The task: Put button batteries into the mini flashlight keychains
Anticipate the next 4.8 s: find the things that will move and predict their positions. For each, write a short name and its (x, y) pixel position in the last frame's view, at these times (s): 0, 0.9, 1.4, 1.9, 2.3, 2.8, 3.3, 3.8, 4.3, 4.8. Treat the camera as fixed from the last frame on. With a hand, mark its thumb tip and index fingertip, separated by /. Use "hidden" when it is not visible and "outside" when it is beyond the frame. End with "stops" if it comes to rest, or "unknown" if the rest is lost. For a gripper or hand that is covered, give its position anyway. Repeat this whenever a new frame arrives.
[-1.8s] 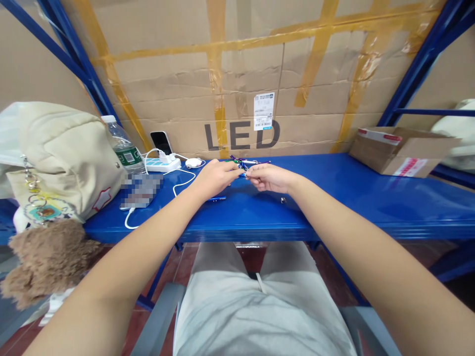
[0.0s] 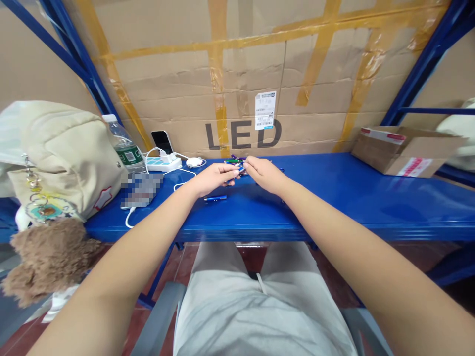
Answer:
flashlight end cap with key ring: hidden hidden hidden (277, 183) (268, 173) (245, 174) (242, 177) (243, 177) (246, 174) (247, 172)
left hand: (241, 172)/(244, 174) (240, 173)/(245, 168) (241, 171)/(246, 168) (237, 169)/(240, 167) (243, 176)/(247, 174) (245, 173)/(239, 181) (246, 175)/(236, 183) (248, 177)/(234, 184) (246, 182)/(240, 188) (245, 179)/(239, 185)
right hand: (244, 164)/(251, 171) (244, 162)/(254, 178) (248, 156)/(256, 177) (279, 189)/(294, 190) (265, 174)/(274, 174) (244, 177)/(251, 176) (242, 185)/(249, 190) (246, 189)/(247, 194) (250, 174)/(260, 182) (249, 174)/(257, 184)

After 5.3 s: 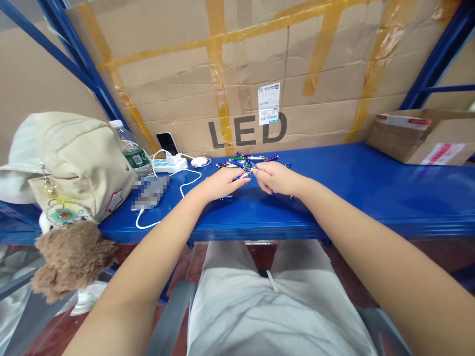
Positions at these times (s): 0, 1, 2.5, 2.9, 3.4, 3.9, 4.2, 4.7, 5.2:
blue mini flashlight: (225, 198) (225, 198) (223, 197) (224, 175) (228, 178) (232, 182) (230, 175) (219, 169) (222, 172)
left hand: (250, 180)/(247, 185) (243, 172)/(242, 172) (222, 203)/(224, 196) (230, 178)/(227, 178) (235, 183)/(230, 181) (238, 186)/(238, 183) (232, 178)/(230, 176) (218, 171)/(220, 169) (225, 176)/(228, 172)
right hand: (253, 172)/(263, 183) (254, 171)/(263, 180) (243, 187)/(232, 181) (250, 182)/(242, 181) (249, 183)/(241, 178) (241, 177)/(236, 173) (241, 169)/(236, 160) (232, 184)/(230, 178) (228, 169)/(227, 163)

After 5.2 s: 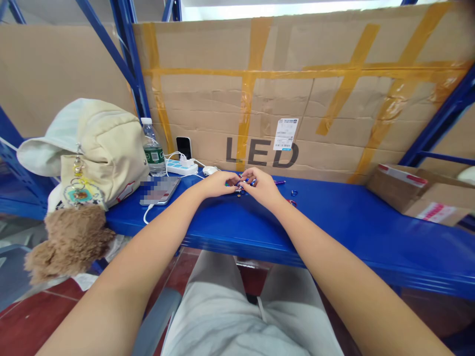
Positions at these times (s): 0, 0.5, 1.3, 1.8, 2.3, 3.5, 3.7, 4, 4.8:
small stack of button batteries: hidden hidden hidden (298, 223) (298, 223) (271, 192) (273, 198) (270, 202) (251, 189)
left hand: (237, 188)/(240, 186) (236, 189)/(239, 186) (237, 190)/(237, 188) (236, 189)/(236, 188) (236, 191)/(234, 190) (236, 193)/(235, 192) (236, 193)/(235, 192) (236, 193)/(235, 192) (239, 195)/(243, 196)
right hand: (243, 183)/(243, 178) (241, 194)/(239, 185) (244, 183)/(245, 175) (269, 174)/(270, 172) (291, 192)/(297, 196) (270, 195)/(274, 197) (276, 203)/(282, 206) (270, 207)/(271, 207) (251, 191)/(250, 187)

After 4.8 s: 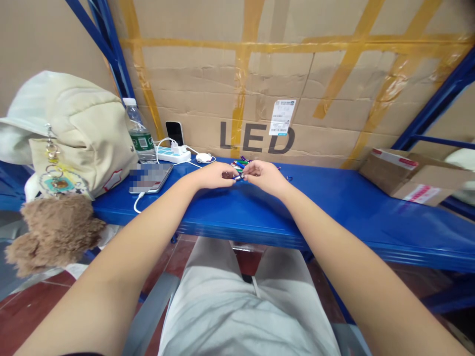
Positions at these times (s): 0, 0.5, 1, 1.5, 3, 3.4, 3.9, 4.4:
blue mini flashlight: (235, 176) (238, 175) (244, 173) stops
right hand: (245, 177)/(245, 173) (250, 175)/(244, 174) (248, 176)/(251, 168) (245, 172)/(246, 169) (248, 164)/(253, 177) (247, 164)/(251, 180) (247, 167)/(256, 185) (248, 165)/(256, 184)

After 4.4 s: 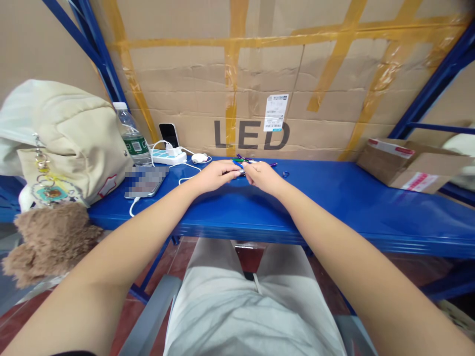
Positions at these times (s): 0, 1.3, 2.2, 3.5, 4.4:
flashlight end cap with key ring: (285, 174) (282, 175) (240, 168) (244, 170) hidden
left hand: (240, 173)/(242, 177) (238, 167)/(241, 165) (238, 167)/(232, 175) (243, 173)/(237, 176) (236, 177)/(237, 176)
right hand: (242, 163)/(251, 182) (281, 176)/(285, 180) (240, 175)/(238, 169) (247, 169)/(249, 173) (252, 168)/(249, 173)

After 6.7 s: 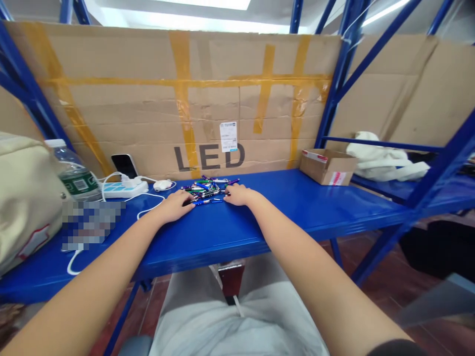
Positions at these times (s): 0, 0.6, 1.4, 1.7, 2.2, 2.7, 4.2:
pile of colorful mini flashlights: (208, 190) (209, 189) (207, 189) (208, 189) (212, 181) (211, 179) (212, 176)
right hand: (224, 198)/(226, 193) (224, 198)/(226, 193) (211, 200)/(218, 186) (208, 198)/(217, 185) (211, 189)/(216, 181) (214, 186)/(217, 178) (219, 179)/(225, 186)

